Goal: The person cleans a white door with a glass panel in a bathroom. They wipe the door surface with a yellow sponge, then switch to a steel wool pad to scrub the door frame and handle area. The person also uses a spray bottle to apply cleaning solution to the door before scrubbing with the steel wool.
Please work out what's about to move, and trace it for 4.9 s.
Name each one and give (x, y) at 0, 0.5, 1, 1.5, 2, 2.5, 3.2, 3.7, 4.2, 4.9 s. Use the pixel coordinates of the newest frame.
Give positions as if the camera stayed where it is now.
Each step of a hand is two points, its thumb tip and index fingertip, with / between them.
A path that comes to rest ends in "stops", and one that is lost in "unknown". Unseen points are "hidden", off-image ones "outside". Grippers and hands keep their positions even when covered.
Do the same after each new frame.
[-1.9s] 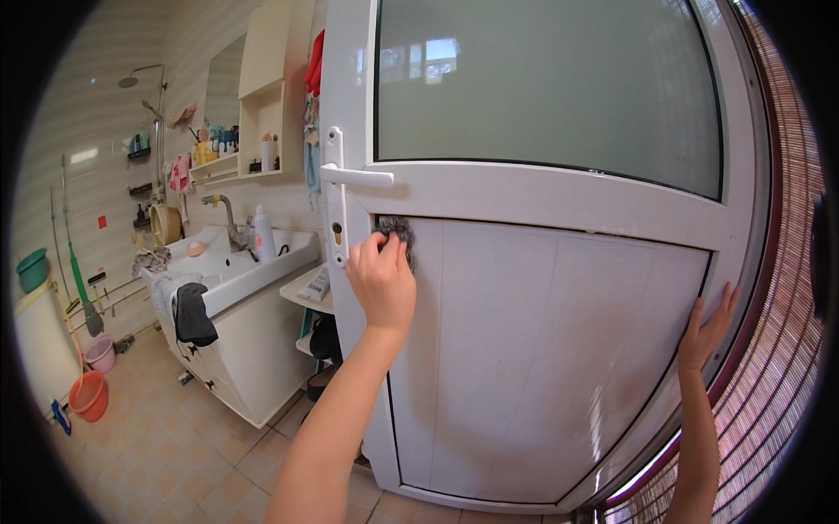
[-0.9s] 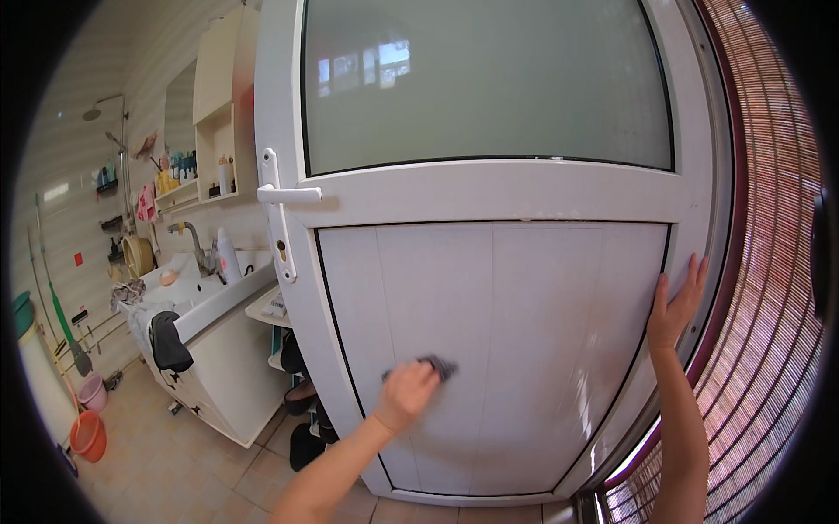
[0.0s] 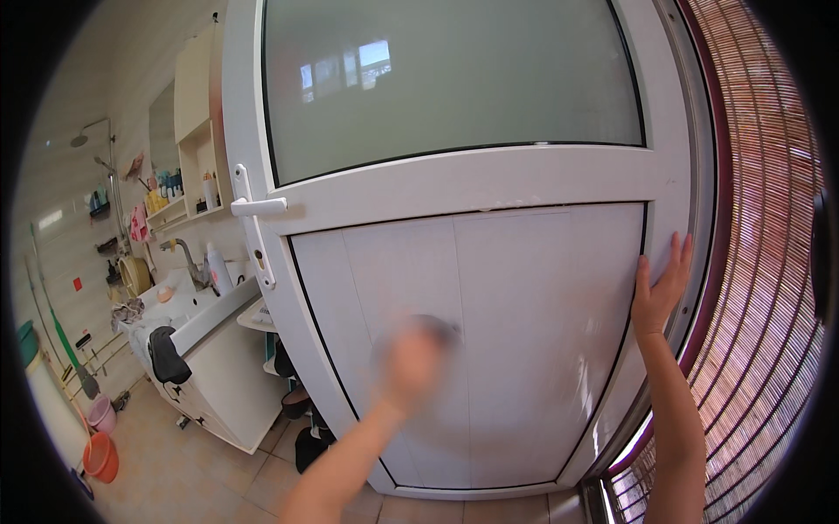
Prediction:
gray steel wool pad: (422, 335) (431, 285) (437, 239) (441, 237) (455, 240) (461, 246) (455, 329) (470, 330) (466, 346) (450, 238)
left hand: (435, 347)/(437, 342) (445, 299)/(447, 290) (449, 247)/(448, 238) (451, 246)/(452, 235) (464, 260)/(474, 235) (474, 266)/(480, 247) (468, 340)/(475, 326) (486, 335)/(489, 323) (481, 359)/(487, 347) (457, 252)/(460, 235)

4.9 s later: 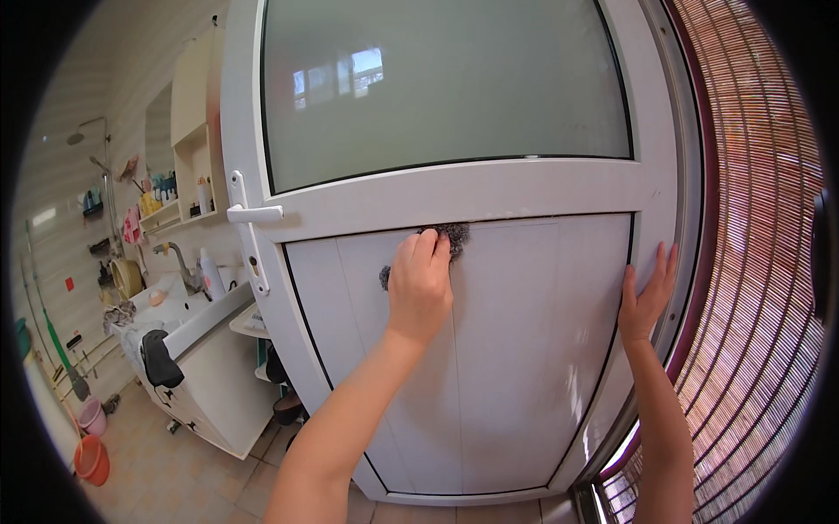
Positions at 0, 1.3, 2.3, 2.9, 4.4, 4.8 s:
gray steel wool pad: (437, 248) (411, 250) (436, 246) (501, 243) (490, 264) (487, 388)
left hand: (443, 261)/(447, 245) (422, 269)/(424, 254) (461, 263)/(461, 246) (512, 263)/(514, 248) (499, 287)/(503, 277) (496, 394)/(501, 387)

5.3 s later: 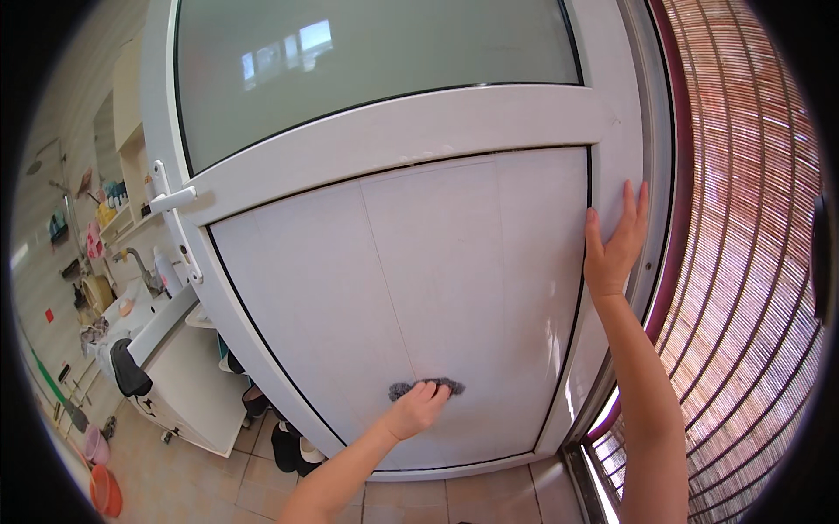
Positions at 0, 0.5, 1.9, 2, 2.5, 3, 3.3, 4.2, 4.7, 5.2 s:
gray steel wool pad: (427, 389) (375, 326) (485, 368) (487, 331) (478, 359) (503, 320) (499, 211) (519, 189) (548, 219) (546, 227)
left hand: (435, 395)/(442, 384) (386, 340)/(384, 332) (501, 380)/(501, 369) (502, 340)/(497, 334) (490, 366)/(495, 355) (520, 321)/(523, 316) (510, 240)/(514, 229) (531, 200)/(534, 184) (560, 228)/(570, 215) (557, 239)/(564, 225)

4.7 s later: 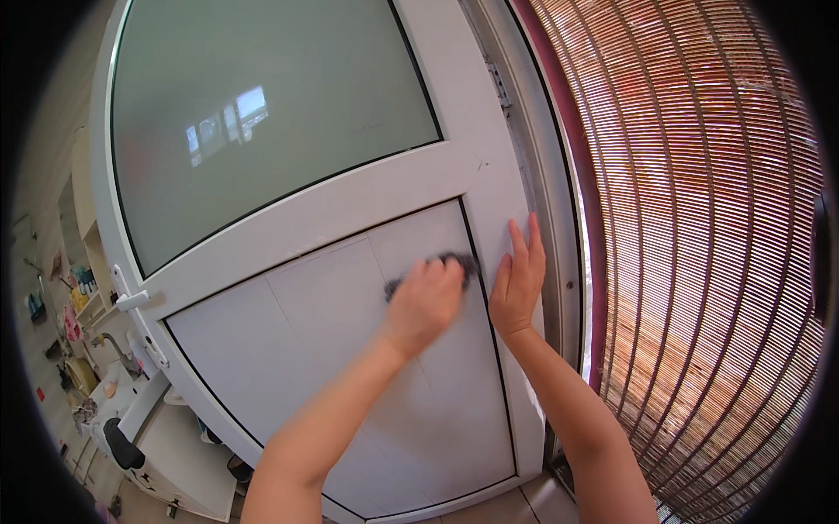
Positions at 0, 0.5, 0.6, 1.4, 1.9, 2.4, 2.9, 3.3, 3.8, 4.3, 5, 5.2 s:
gray steel wool pad: (437, 272) (437, 280) (415, 230) (462, 351) (400, 321) (368, 340) (355, 410) (364, 444) (372, 434) (344, 351) (304, 392) (303, 395)
left hand: (452, 278)/(458, 263) (451, 288)/(454, 274) (436, 254)/(437, 242) (473, 369)/(477, 354) (415, 343)/(417, 327) (380, 361)/(381, 347) (369, 427)/(374, 413) (376, 454)/(383, 439) (368, 437)/(365, 429) (302, 470)/(285, 451) (293, 490)/(271, 458) unknown
right hand: (509, 257)/(514, 221) (506, 258)/(511, 224) (507, 258)/(511, 224) (509, 255)/(512, 221) (509, 254)/(513, 220) (513, 253)/(515, 219) (514, 251)/(517, 218) (517, 254)/(518, 219) (402, 469)/(382, 450) (350, 385)/(338, 373) (309, 408)/(307, 411) (305, 407)/(306, 409)

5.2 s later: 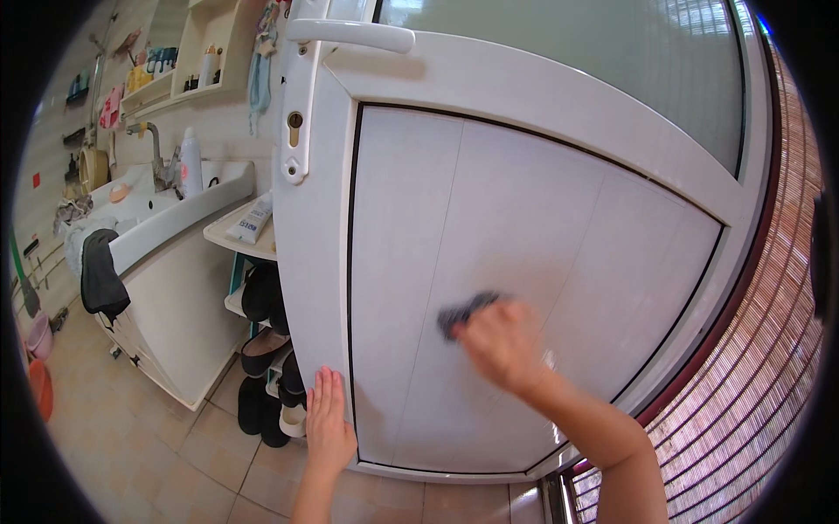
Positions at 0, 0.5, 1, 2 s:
gray steel wool pad: (472, 316) (494, 269) (488, 285) (459, 350)
right hand: (465, 331)/(470, 335) (481, 309)/(483, 312) (473, 314)/(477, 322) (461, 363)/(460, 366)

